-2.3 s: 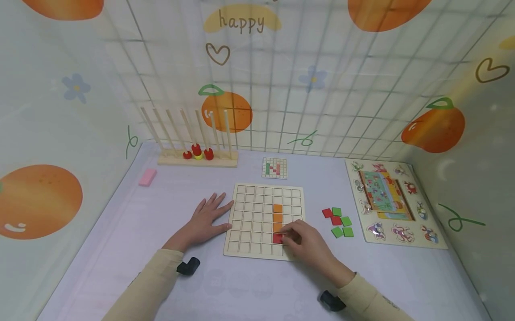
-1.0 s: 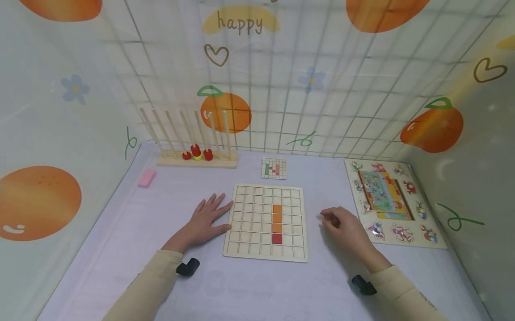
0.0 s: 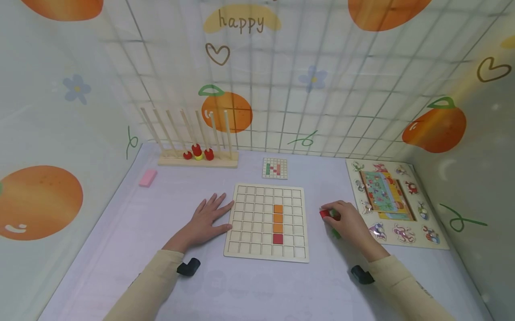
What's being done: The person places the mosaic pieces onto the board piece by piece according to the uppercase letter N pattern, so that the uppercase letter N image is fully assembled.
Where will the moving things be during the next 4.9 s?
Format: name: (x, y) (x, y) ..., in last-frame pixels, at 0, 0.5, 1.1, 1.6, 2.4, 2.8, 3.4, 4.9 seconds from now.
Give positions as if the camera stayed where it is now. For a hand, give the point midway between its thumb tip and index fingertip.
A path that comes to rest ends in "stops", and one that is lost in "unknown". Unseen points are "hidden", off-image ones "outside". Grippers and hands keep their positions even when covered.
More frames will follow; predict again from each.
red square mosaic tile: (324, 214) (315, 219) (316, 219) (316, 221) (314, 223) (310, 220) (290, 221) (267, 227)
right hand: (321, 214) (311, 220) (312, 221) (313, 222) (314, 221) (309, 218) (288, 221) (265, 228)

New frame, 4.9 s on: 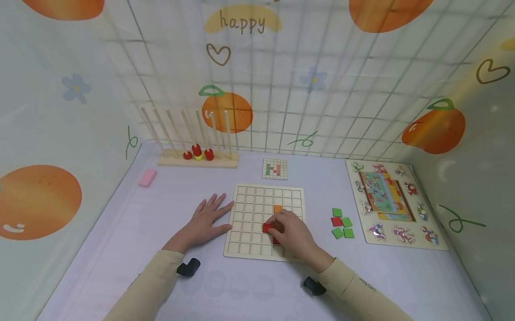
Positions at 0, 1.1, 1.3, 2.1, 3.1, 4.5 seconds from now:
red square mosaic tile: (336, 222) (336, 222) (336, 222) (336, 222) (330, 221) (318, 223)
right hand: (265, 228) (277, 228) (285, 227) (325, 220) (327, 220) (315, 223)

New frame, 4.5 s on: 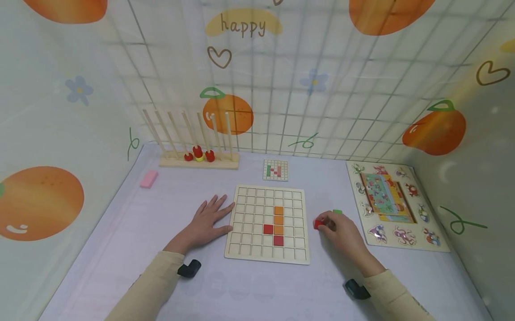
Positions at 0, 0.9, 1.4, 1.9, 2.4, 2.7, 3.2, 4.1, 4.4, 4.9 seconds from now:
red square mosaic tile: (319, 225) (310, 218) (294, 216) (276, 215) (264, 217) (260, 218) stops
right hand: (316, 224) (308, 218) (291, 215) (274, 215) (261, 217) (258, 217) (257, 218) (264, 219) (273, 222) (296, 228)

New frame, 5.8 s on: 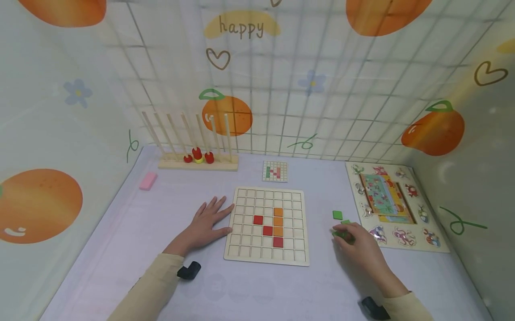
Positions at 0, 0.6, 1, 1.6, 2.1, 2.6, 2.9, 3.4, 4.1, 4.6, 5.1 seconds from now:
green square mosaic tile: (337, 234) (330, 233) (316, 227) (316, 227) (316, 228) (314, 227) (309, 222) (294, 215) (266, 211) (253, 211) (250, 210)
right hand: (332, 233) (326, 232) (313, 226) (314, 226) (314, 225) (313, 224) (308, 220) (293, 214) (265, 210) (252, 210) (248, 207)

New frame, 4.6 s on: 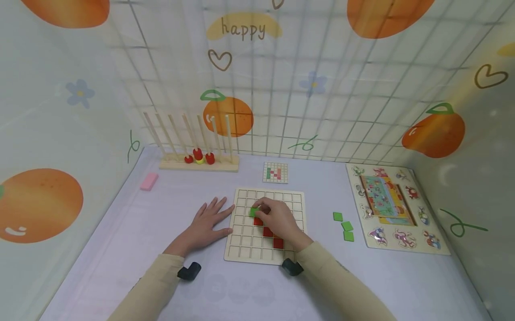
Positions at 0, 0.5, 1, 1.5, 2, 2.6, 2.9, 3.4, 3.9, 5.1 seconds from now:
green square mosaic tile: (338, 216) (338, 216) (338, 216) (338, 216) (338, 216) (338, 216) (338, 216) (338, 216) (338, 216) (318, 223)
right hand: (252, 211) (248, 208) (247, 210) (249, 209) (260, 211) (282, 217) (294, 219) (321, 219) (333, 215) (317, 224)

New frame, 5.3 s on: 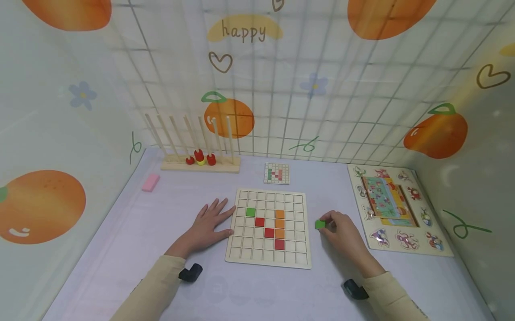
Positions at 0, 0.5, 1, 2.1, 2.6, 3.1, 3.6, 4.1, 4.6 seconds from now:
green square mosaic tile: (319, 225) (320, 224) (319, 224) (306, 219) (287, 217) (268, 219) (253, 220) (248, 221) (248, 221)
right hand: (319, 225) (318, 223) (318, 222) (305, 218) (286, 216) (266, 218) (251, 219) stops

